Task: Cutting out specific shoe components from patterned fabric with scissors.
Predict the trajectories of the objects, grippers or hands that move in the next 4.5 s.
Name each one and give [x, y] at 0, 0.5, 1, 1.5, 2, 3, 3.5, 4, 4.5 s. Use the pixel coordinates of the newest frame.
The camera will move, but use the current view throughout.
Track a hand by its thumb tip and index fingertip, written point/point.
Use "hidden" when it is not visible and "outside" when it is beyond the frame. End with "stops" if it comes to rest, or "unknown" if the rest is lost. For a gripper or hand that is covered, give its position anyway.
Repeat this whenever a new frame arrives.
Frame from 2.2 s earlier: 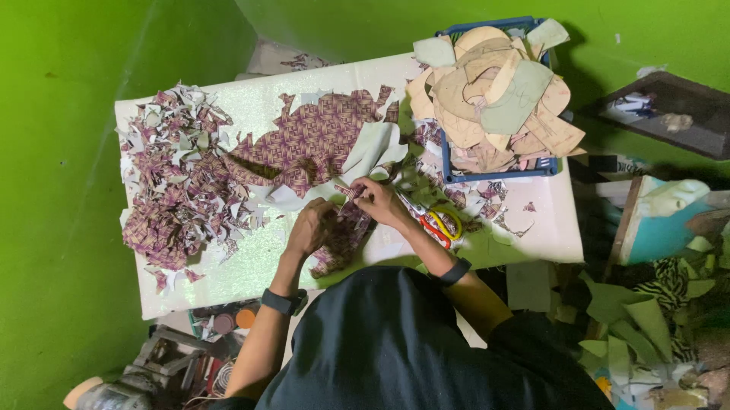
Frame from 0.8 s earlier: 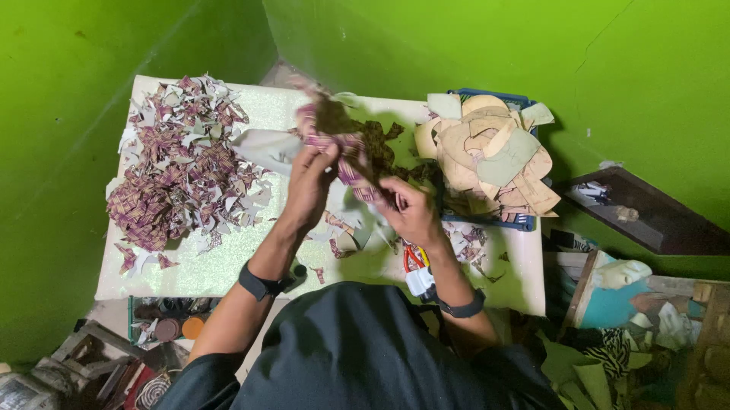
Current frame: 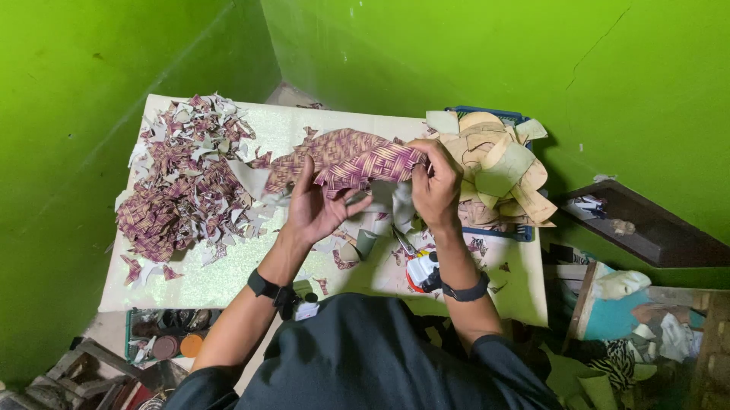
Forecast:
purple patterned fabric sheet: [348, 165] [344, 167] [337, 170] [329, 171] [330, 170] [329, 169] [331, 169] [328, 168] [326, 165]
small pink pattern template: hidden hidden hidden [380, 199] [377, 199] [365, 178] [365, 175] [359, 172] [356, 170]
left hand: [307, 157]/[344, 157] [331, 157]/[351, 164] [353, 168]/[374, 178] [357, 178]/[375, 190] [372, 210]/[379, 206] [364, 187]/[372, 186] [355, 194]/[367, 184] [359, 178]/[367, 186] [354, 174]/[363, 180]
right hand: [424, 161]/[413, 145] [448, 168]/[458, 167] [398, 185]/[397, 175] [371, 181]/[377, 149] [367, 181]/[384, 144] [392, 174]/[399, 173] [394, 173]/[401, 171] [392, 177]/[401, 174] [369, 189]/[401, 155]

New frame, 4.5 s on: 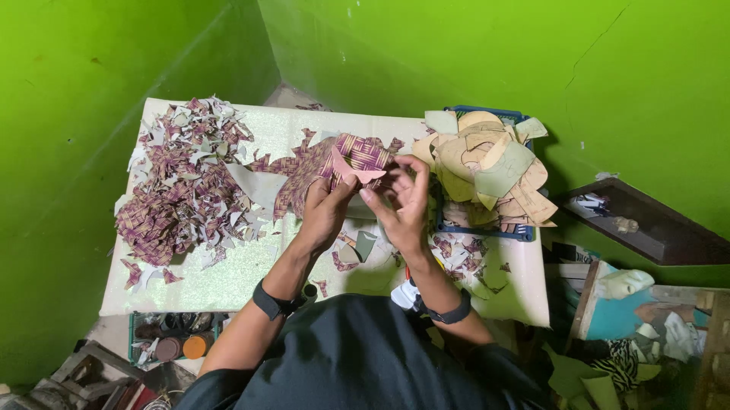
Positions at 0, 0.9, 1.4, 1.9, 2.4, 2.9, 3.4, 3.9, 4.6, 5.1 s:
left hand: [351, 177]/[360, 182] [353, 184]/[367, 188] [354, 182]/[366, 190] [358, 190]/[359, 207] [360, 185]/[370, 196] [345, 175]/[353, 191] [349, 179]/[361, 190] [347, 183]/[339, 177] [351, 189]/[354, 189] [338, 189]/[339, 175]
right hand: [366, 192]/[397, 157] [383, 181]/[390, 169] [378, 187]/[381, 182] [379, 191]/[379, 187] [374, 189]/[375, 187] [378, 190]/[387, 166] [373, 187]/[377, 176] [366, 196]/[372, 182] [370, 197]/[376, 182] [396, 196]/[399, 187]

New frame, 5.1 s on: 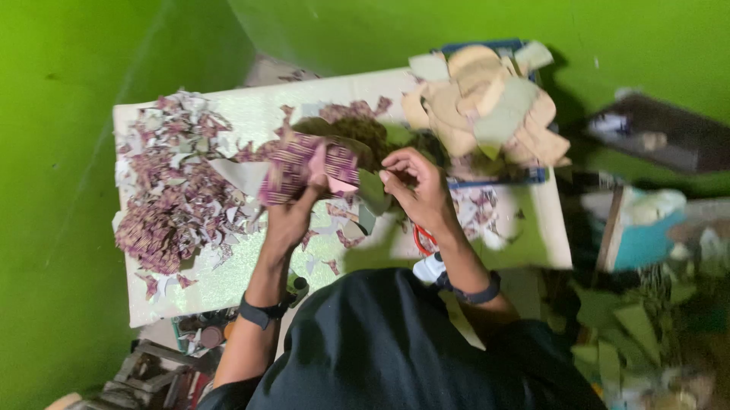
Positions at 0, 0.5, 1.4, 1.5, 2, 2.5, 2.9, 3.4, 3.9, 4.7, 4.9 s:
purple patterned fabric sheet: [300, 163] [320, 155] [291, 158] [286, 160] [264, 159] [272, 156] [267, 161] [265, 164] [263, 166] stops
small pink pattern template: [326, 172] [326, 167] [312, 165] [310, 168] [290, 149] [296, 147] [294, 155] [293, 159] [290, 162] [284, 164] [283, 170]
scissors with orange and yellow handles: [422, 236] [419, 227] [425, 233] [418, 243] [335, 241] [331, 215] [326, 214] [322, 219] [326, 226] [331, 236] [336, 248]
left hand: [319, 181]/[318, 164] [318, 174]/[316, 167] [306, 170]/[308, 166] [304, 173]/[309, 171] [287, 159]/[298, 156] [295, 157]/[305, 164] [290, 164]/[302, 170] [290, 168]/[300, 179] [286, 171]/[294, 169] [279, 169]/[285, 164] [279, 176]/[283, 164]
right hand: [383, 176]/[385, 165] [421, 229]/[435, 221] [414, 242]/[417, 248] [406, 249]/[405, 257] [337, 261]/[318, 252] [339, 229]/[322, 222] [334, 229]/[314, 224] [329, 234]/[309, 235] [320, 242]/[326, 248] [325, 251]/[324, 262] [339, 266]/[327, 270]

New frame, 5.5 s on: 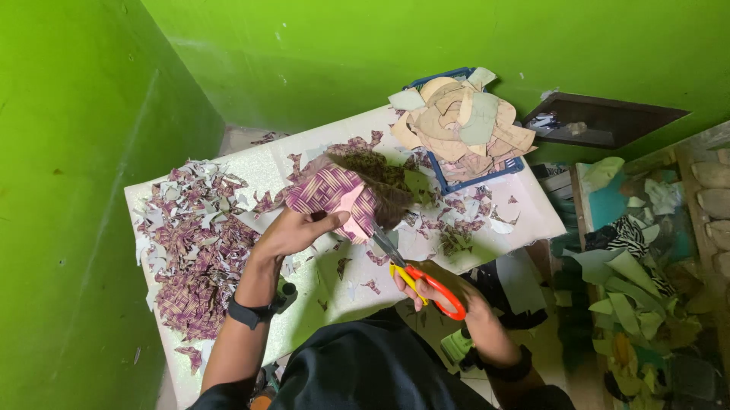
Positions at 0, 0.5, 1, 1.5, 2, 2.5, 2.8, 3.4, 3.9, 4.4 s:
small pink pattern template: [348, 211] [349, 216] [351, 220] [351, 215] [360, 219] [370, 218] [369, 214] [369, 213] [373, 216] [370, 219]
scissors with orange and yellow handles: [404, 266] [402, 270] [402, 269] [401, 268] [399, 264] [392, 255] stops
left hand: [346, 216]/[348, 199] [346, 220]/[347, 204] [348, 224]/[349, 209] [348, 220]/[347, 206] [357, 222]/[356, 208] [366, 224]/[364, 227] [365, 226]/[366, 229] [366, 221]/[370, 219] [371, 223]/[372, 217] [369, 227]/[367, 235]
right hand: [419, 283]/[397, 286] [427, 292]/[410, 293] [420, 280]/[412, 285] [399, 290]/[411, 289] [400, 281]/[407, 289] [407, 281]/[393, 279] [404, 277]/[387, 277] [392, 270]/[389, 279] [397, 268]/[389, 282] [398, 268]/[388, 279]

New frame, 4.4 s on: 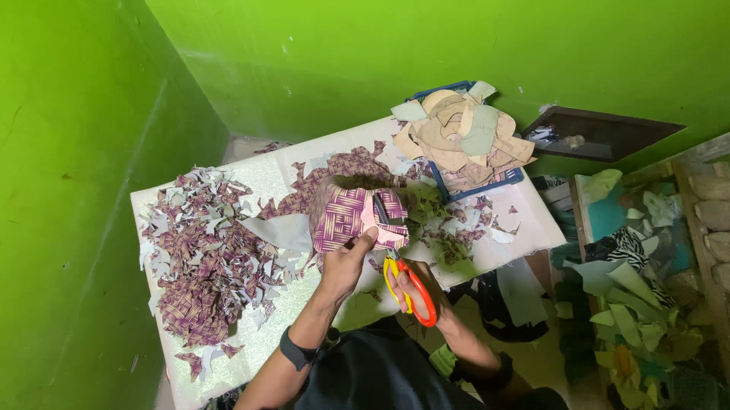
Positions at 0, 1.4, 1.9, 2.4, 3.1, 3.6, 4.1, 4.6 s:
purple patterned fabric sheet: [346, 207] [343, 206] [359, 200] [402, 178] [436, 155] [440, 158] [452, 157] [437, 160]
small pink pattern template: [374, 225] [362, 233] [361, 236] [396, 221] [423, 209] [430, 216] [440, 217] [438, 226]
scissors with orange and yellow handles: [394, 259] [406, 265] [427, 264] [474, 230] [486, 209] [486, 210] [488, 209] [476, 217]
left hand: [372, 234]/[371, 242] [359, 239]/[357, 224] [358, 242]/[362, 220] [391, 228]/[399, 204] [414, 216]/[431, 196] [420, 224]/[436, 198] [427, 224]/[451, 198] [430, 234]/[452, 218]
right hand: [402, 274]/[392, 285] [420, 280]/[411, 294] [451, 281]/[430, 290] [500, 245]/[476, 256] [513, 224]/[500, 221] [516, 226]/[492, 219] [522, 226]/[494, 217] [512, 234]/[476, 221]

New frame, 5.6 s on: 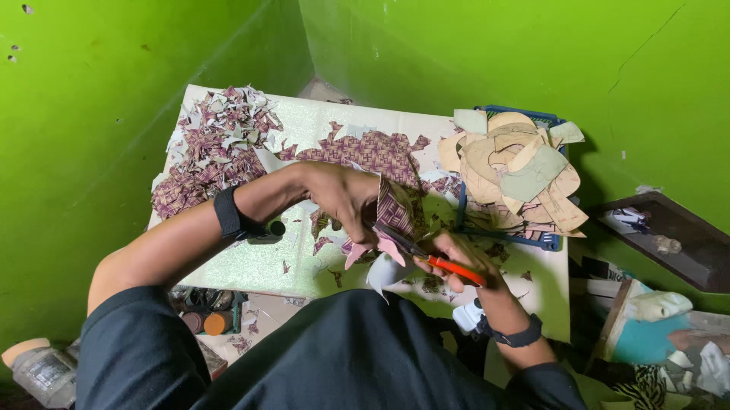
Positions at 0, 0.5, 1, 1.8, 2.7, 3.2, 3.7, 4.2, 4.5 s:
purple patterned fabric sheet: [376, 171] [378, 174] [352, 186] stops
small pink pattern template: [371, 244] [391, 215] [382, 205] [365, 188] [376, 194] [390, 200] [381, 209] stops
scissors with orange and yellow handles: [427, 256] [441, 216] [461, 198] [444, 174] [455, 180] [448, 178] [443, 186] stops
left hand: [364, 247]/[394, 237] [371, 214]/[412, 203] [347, 168]/[349, 129] [364, 192]/[341, 165] [363, 193]/[358, 179] [377, 209]/[382, 198] [379, 206]/[373, 208] [383, 212]/[379, 210] [379, 210]/[380, 207]
right hand: [431, 270]/[430, 270] [457, 246]/[436, 246] [441, 222]/[444, 221] [392, 202]/[414, 188] [401, 196]/[421, 187] [397, 195]/[421, 187] [393, 206]/[417, 196] stops

